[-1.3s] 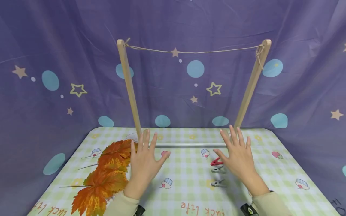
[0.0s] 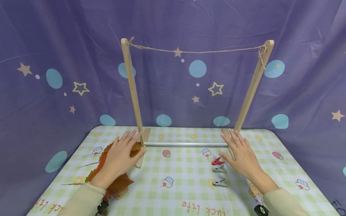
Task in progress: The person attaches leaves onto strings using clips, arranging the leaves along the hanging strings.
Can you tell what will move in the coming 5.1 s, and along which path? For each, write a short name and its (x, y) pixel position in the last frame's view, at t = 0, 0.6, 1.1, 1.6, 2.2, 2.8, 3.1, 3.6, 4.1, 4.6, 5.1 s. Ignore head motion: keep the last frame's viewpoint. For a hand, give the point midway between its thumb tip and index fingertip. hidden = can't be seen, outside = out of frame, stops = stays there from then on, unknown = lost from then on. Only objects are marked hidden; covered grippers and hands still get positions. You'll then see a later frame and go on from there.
orange maple leaf: (112, 188) (112, 188) (112, 188) (112, 188) (112, 188) (105, 184) (106, 184) (106, 186) (106, 189) (109, 187) (110, 186)
left hand: (140, 142) (116, 155) (97, 167) (81, 176) (75, 183) (75, 187) (74, 188) (74, 189) (74, 189) (74, 185) (76, 184)
right hand: (216, 143) (219, 147) (219, 149) (218, 154) (216, 163) (215, 170) (214, 172) (215, 177) (215, 182) stops

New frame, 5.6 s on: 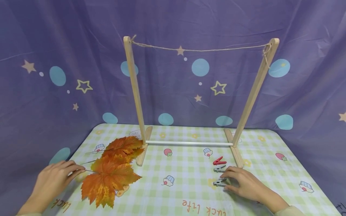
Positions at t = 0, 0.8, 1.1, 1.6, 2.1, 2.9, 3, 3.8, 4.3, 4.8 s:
orange maple leaf: (109, 179) (98, 184) (103, 181) (114, 173) (127, 152) (153, 125) (155, 121) (160, 102) (162, 95) (164, 95)
gray-blue clothespin: (220, 183) (220, 183) (220, 183) (220, 183) (220, 183) (220, 183) (220, 183) (219, 182) (219, 183) (215, 170)
left hand: (81, 173) (82, 162) (85, 157) (103, 145) (120, 129) (149, 98) (151, 94) (158, 72) (159, 65) (160, 64)
right hand: (217, 183) (216, 183) (217, 183) (218, 183) (218, 183) (219, 181) (219, 181) (217, 185) (217, 183) (210, 169)

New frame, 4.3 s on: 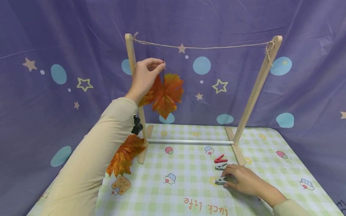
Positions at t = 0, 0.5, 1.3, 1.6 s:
gray-blue clothespin: (221, 181) (217, 168) (192, 116) (186, 94)
right hand: (219, 181) (212, 167) (189, 116) (184, 93)

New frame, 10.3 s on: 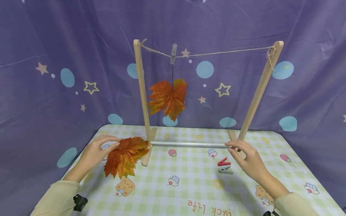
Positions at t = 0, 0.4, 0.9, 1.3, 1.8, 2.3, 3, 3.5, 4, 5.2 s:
orange maple leaf: (130, 148) (130, 148) (130, 148) (130, 148) (128, 149) (125, 148) (123, 148) (124, 148) (122, 148) (124, 141)
left hand: (116, 142) (107, 143) (101, 148) (100, 152) (100, 152) (101, 149) (106, 144) (102, 140) (96, 136) (98, 126)
right hand: (224, 148) (223, 151) (224, 154) (223, 154) (223, 155) (221, 156) (221, 157) (221, 159) (221, 164) (220, 172)

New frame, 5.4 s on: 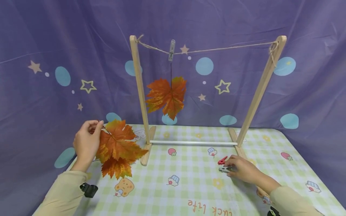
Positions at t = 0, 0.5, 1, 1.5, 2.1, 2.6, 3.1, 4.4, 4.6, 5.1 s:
orange maple leaf: (117, 142) (119, 143) (123, 147) (132, 153) (141, 153) (151, 147) (156, 142) (178, 125) (181, 120) (185, 114)
gray-green clothespin: (225, 169) (225, 170) (223, 168) (220, 168) (221, 167) (224, 165) (224, 163) (221, 145) (221, 144) (219, 142)
left hand: (96, 122) (101, 119) (111, 124) (123, 129) (136, 130) (148, 125) (157, 120) (178, 101) (180, 97) (184, 89)
right hand: (221, 172) (221, 172) (219, 170) (216, 169) (216, 168) (220, 165) (220, 163) (219, 145) (218, 144) (216, 141)

